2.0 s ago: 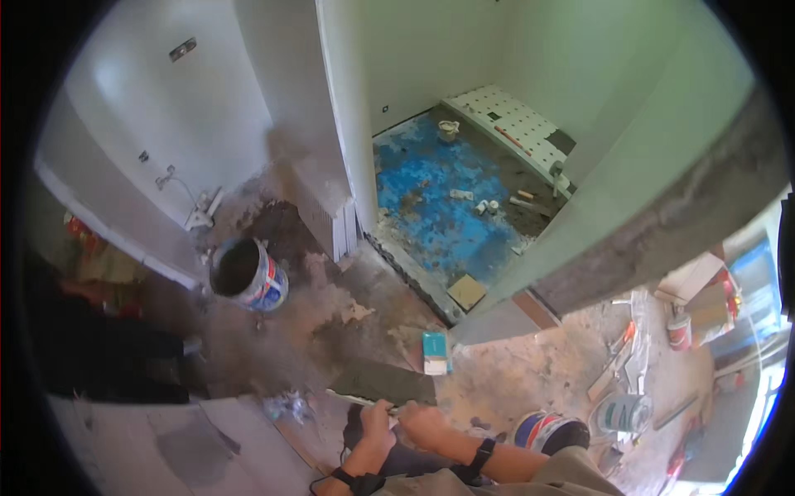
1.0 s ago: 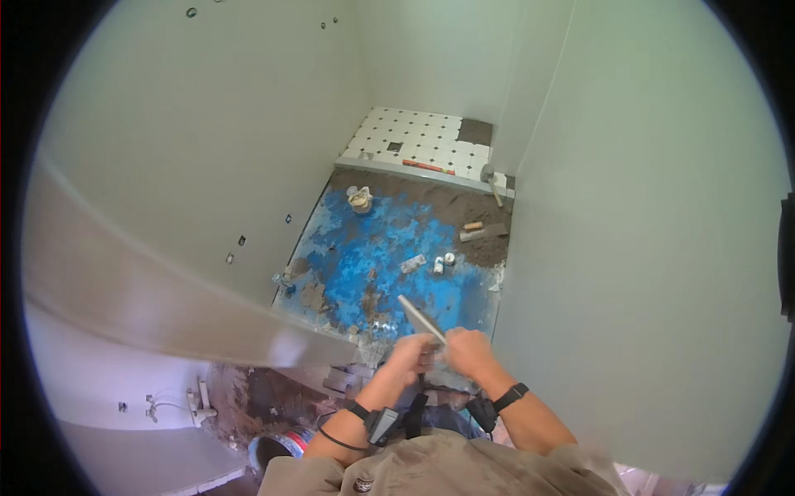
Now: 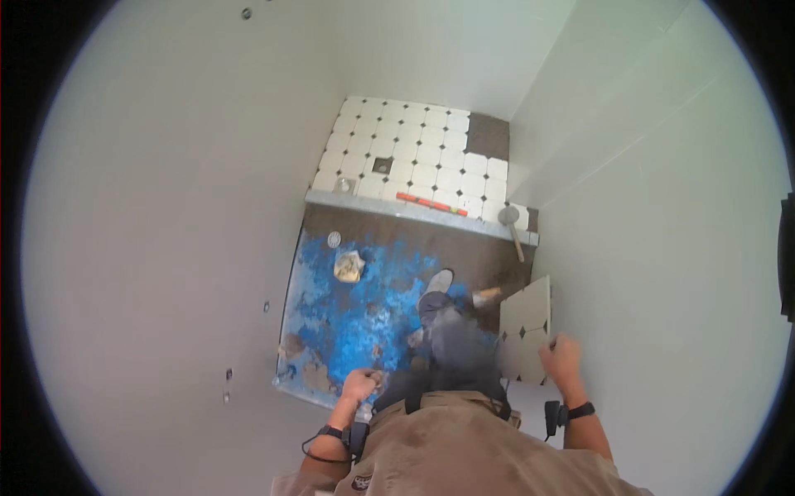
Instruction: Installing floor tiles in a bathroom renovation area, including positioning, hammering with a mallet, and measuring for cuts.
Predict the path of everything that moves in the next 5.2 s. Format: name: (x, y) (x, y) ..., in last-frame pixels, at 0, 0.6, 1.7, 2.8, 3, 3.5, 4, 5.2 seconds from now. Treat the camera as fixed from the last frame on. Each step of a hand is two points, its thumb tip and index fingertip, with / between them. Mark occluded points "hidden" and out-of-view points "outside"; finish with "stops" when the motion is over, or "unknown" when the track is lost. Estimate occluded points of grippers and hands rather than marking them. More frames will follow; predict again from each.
white tile with black diamond pattern: (525, 330) (501, 162) (503, 127) (487, 145) (489, 145) (492, 150) (501, 156) (502, 150)
gray rubber mallet with wooden handle: (512, 226) (512, 226) (512, 226) (512, 226) (512, 226) (512, 226) (512, 226) (531, 247)
left hand: (383, 374)/(378, 379) (483, 213)/(486, 231) (462, 120)/(455, 120) (467, 135)/(464, 134) (470, 136)/(467, 135) (472, 142)/(468, 141) (485, 151)/(476, 145) (494, 168)/(496, 151)
right hand: (545, 345)/(552, 348) (524, 171)/(533, 171) (492, 158)/(496, 173) (477, 165)/(477, 170) (480, 163)/(480, 168) (485, 166)/(483, 172) (503, 177)/(502, 185) (537, 246)/(545, 245)

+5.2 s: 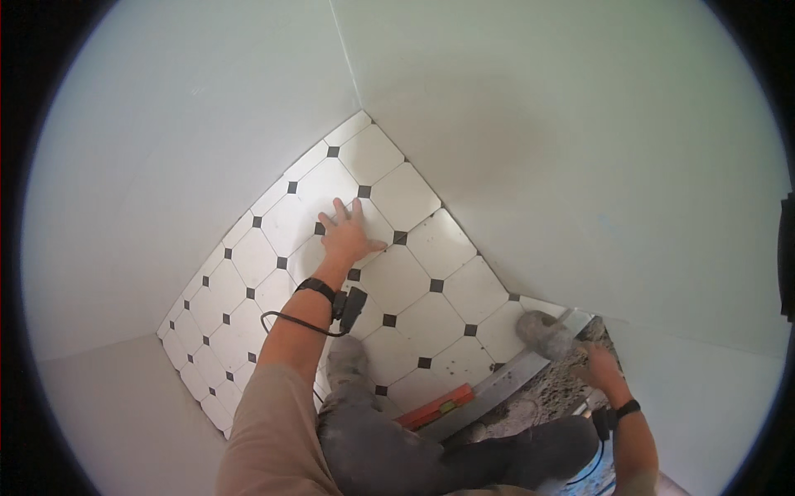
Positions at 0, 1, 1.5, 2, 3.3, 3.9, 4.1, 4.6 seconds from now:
gray rubber mallet with wooden handle: (554, 339) (385, 204) (417, 206) (382, 151) (373, 167) (367, 193) (373, 212) (386, 215)
left hand: (381, 250)/(355, 202) (384, 257)/(362, 208) (382, 256)/(352, 201) (392, 244)/(348, 196) (355, 248)/(321, 202) (349, 255)/(311, 213) (347, 252)/(309, 210) (346, 249)/(308, 206)
right hand: (576, 364)/(587, 346) (419, 248)/(421, 218) (428, 250)/(435, 227) (388, 204)/(393, 177) (385, 214)/(389, 185) (384, 241)/(388, 212) (389, 258)/(390, 227) (403, 271)/(405, 240)

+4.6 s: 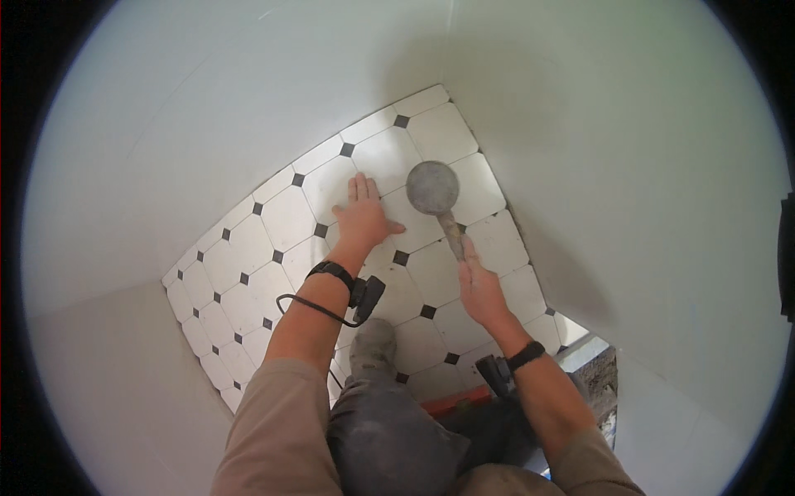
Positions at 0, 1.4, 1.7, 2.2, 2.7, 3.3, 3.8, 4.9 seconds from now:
gray rubber mallet with wooden handle: (441, 205) (468, 194) (471, 203) (471, 198) (463, 208) (448, 223) (456, 210) (403, 142)
left hand: (399, 230)/(368, 180) (448, 237)/(407, 187) (436, 244)/(409, 195) (427, 247)/(410, 200) (412, 252)/(384, 205) (414, 251)/(386, 204) (411, 252)/(382, 204) (408, 250)/(372, 186)
right hand: (463, 262)/(469, 233) (480, 251)/(488, 226) (484, 256)/(494, 232) (480, 262)/(490, 235) (481, 266)/(489, 238) (471, 276)/(477, 246) (471, 273)/(478, 247) (428, 196)/(432, 167)

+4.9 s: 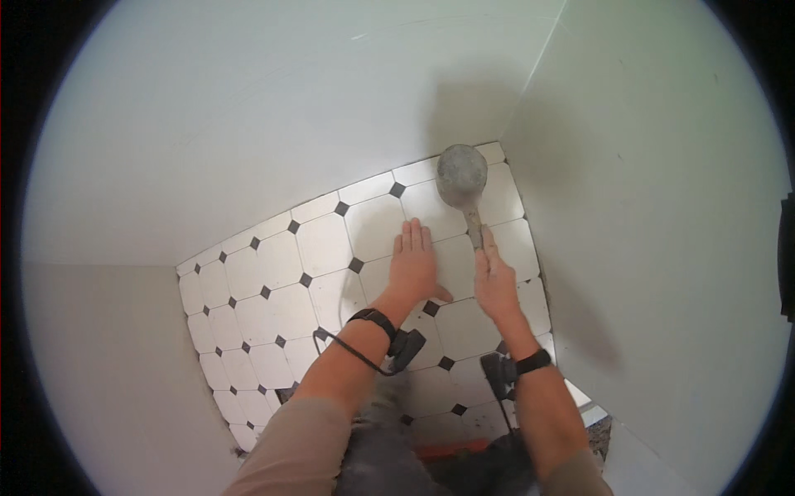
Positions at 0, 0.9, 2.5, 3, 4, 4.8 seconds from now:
gray rubber mallet with wooden handle: (466, 193) (477, 191) (507, 211) (474, 239) (481, 258) (464, 217)
left hand: (447, 296)/(424, 228) (459, 276)/(429, 212) (457, 273)/(428, 212) (427, 277)/(420, 220) (422, 280)/(415, 220) (422, 256)/(403, 193)
right hand: (481, 251)/(489, 224) (486, 242)/(497, 216) (506, 270)/(518, 245) (484, 298)/(494, 273) (493, 320)/(504, 293) (476, 288)/(488, 258)

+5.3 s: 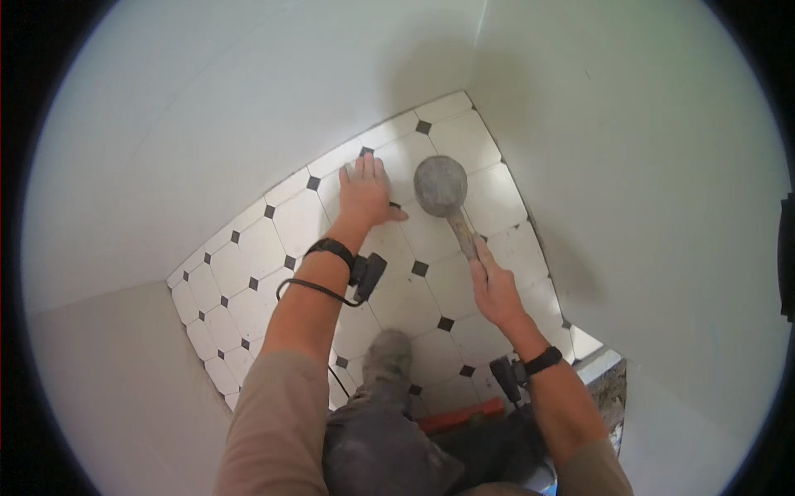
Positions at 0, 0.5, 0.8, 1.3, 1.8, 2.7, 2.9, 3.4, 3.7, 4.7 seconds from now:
gray rubber mallet with wooden handle: (448, 203) (481, 181) (499, 188) (501, 182) (483, 181) (476, 159) (469, 174) (464, 190) (462, 197) (478, 222)
left hand: (402, 215)/(376, 156) (468, 242)/(445, 190) (469, 242)/(441, 188) (471, 243)/(440, 187) (455, 239)/(426, 181) (458, 237)/(427, 181) (456, 242)/(428, 187) (428, 262)/(428, 200) (427, 260)/(421, 198) (433, 256)/(418, 196)
right hand: (475, 262)/(480, 235) (491, 254)/(504, 225) (500, 251)/(513, 225) (508, 249)/(516, 225) (498, 245)/(507, 218) (489, 222)/(497, 196) (488, 230)/(494, 205) (485, 251)/(492, 224) (489, 260)/(494, 234) (498, 279)/(502, 254)

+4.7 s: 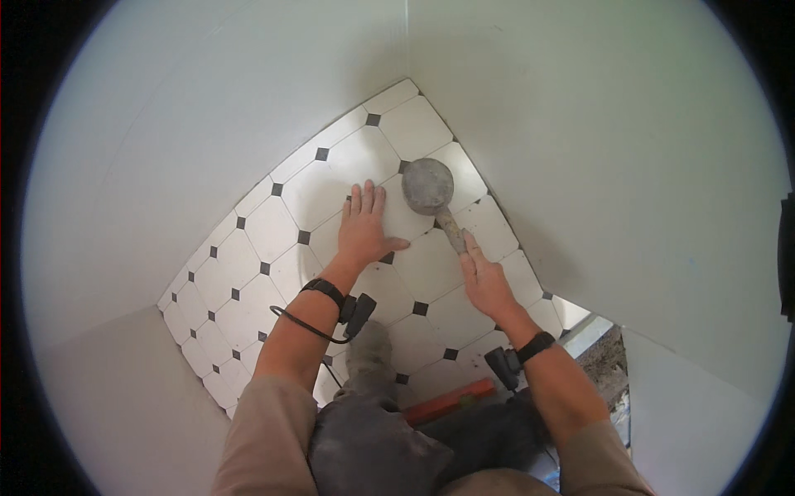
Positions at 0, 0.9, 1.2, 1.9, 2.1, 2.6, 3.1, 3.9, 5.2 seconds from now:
gray rubber mallet with wooden handle: (436, 202) (444, 202) (438, 199) (421, 185) (414, 179) (388, 156) (377, 159) (383, 148) (422, 156)
left hand: (401, 243)/(377, 188) (387, 252)/(368, 196) (383, 252)/(370, 198) (375, 239)/(348, 188) (373, 230)/(343, 182) (365, 212)/(330, 158) stops
right hand: (463, 255)/(466, 231) (471, 258)/(475, 232) (464, 254)/(470, 230) (450, 242)/(454, 218) (444, 231)/(448, 206) (418, 208)/(424, 180) (410, 209)/(413, 179) (415, 197)/(419, 169) (445, 213)/(448, 187)

